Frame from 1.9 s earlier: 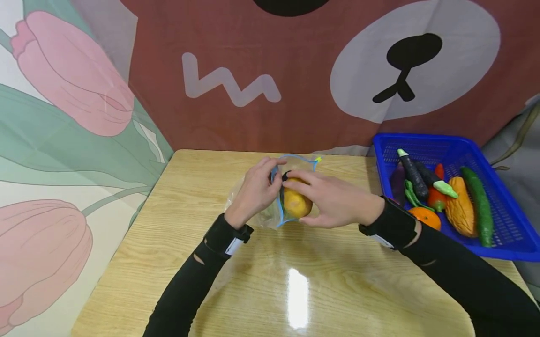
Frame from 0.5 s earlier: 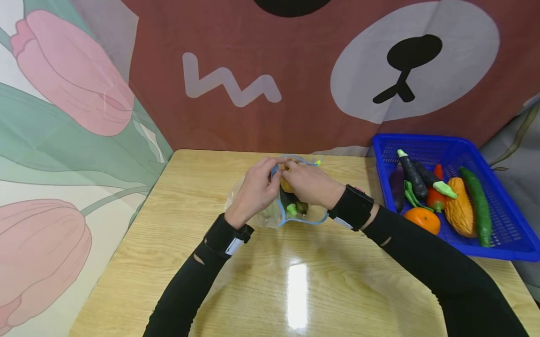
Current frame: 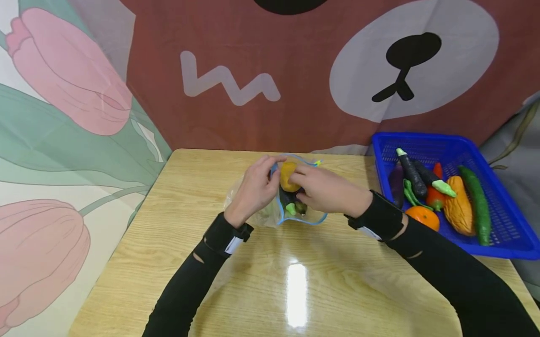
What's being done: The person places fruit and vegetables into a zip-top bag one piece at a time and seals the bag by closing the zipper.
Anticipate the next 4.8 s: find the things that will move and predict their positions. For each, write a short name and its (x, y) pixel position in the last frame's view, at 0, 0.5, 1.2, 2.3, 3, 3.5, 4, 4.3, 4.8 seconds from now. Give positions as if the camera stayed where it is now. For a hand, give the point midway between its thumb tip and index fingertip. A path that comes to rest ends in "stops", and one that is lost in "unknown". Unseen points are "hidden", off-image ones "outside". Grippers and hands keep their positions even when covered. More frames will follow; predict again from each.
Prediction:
round orange: (423, 219) (423, 219) (423, 219) hidden (414, 213) (397, 191) (371, 185) (342, 185) (297, 191)
right hand: (296, 192) (364, 181) (411, 206) unknown

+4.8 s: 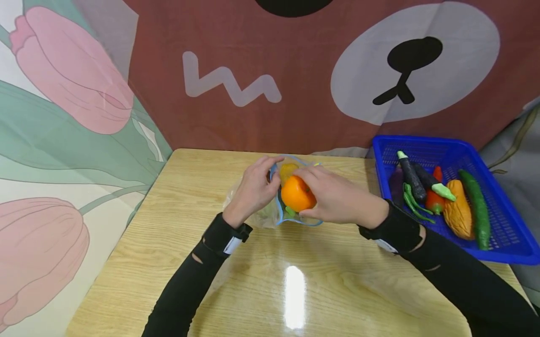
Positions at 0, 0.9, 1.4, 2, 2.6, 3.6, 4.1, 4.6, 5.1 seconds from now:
round orange: (298, 193) (280, 199) (268, 203) (263, 206) stops
dark eggplant with long bright green stem: (429, 181) (429, 181) (429, 181) (429, 181) (429, 181) (429, 181) (422, 177) (414, 172) (404, 167)
left hand: (284, 166) (284, 161) (283, 158) (282, 158) (284, 158) (274, 158) stops
right hand: (299, 196) (281, 199) (281, 203) (288, 206) (366, 152) (422, 188) unknown

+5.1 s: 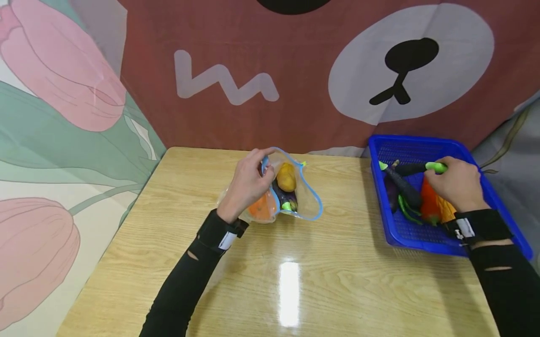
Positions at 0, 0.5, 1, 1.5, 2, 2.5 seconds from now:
dark eggplant with long bright green stem: (415, 168) (407, 156) (366, 171) (308, 192) (286, 183) hidden
right hand: (437, 169) (422, 163) (375, 187) (318, 200) (285, 186) (281, 195)

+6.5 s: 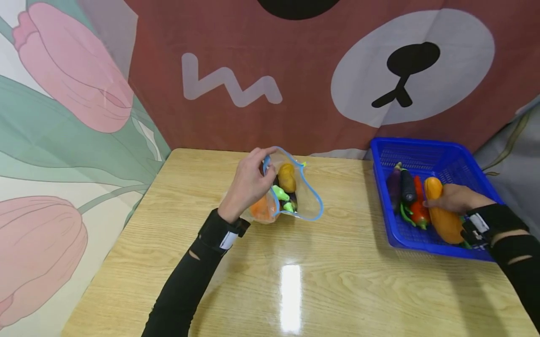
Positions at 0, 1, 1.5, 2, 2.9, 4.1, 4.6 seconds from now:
wrinkled yellow-orange squash: (444, 212) (385, 175) (349, 168) (307, 171) (282, 178) (279, 162) (277, 172)
right hand: (436, 202) (384, 160) (347, 155) (306, 167) (279, 188) (277, 176) (323, 161)

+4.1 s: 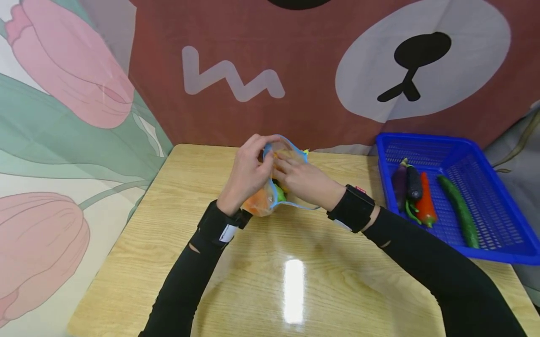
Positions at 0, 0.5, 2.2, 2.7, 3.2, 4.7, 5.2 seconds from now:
wrinkled yellow-orange squash: (281, 159) (280, 170) stops
long red pepper: (425, 199) (425, 199) (428, 204) (434, 199) (438, 186) (333, 186) (305, 194)
right hand: (279, 173) (327, 158) (419, 200) (436, 208) (439, 185) (340, 191) (315, 199)

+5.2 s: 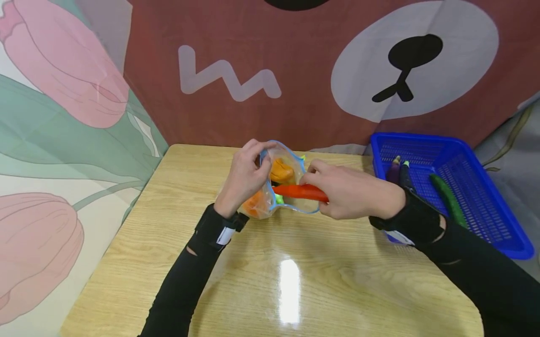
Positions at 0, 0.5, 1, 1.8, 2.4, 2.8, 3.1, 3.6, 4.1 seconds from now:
long red pepper: (303, 192) (288, 187) (278, 179) (273, 174) stops
dark eggplant with short pale green stem: (405, 176) (405, 176) (405, 176) (405, 176) (405, 176) (405, 176) (404, 174) (402, 171) (409, 189)
right hand: (312, 197) (288, 189) (276, 173) (272, 173) (336, 163) (387, 153) (396, 176) (393, 191) (402, 198)

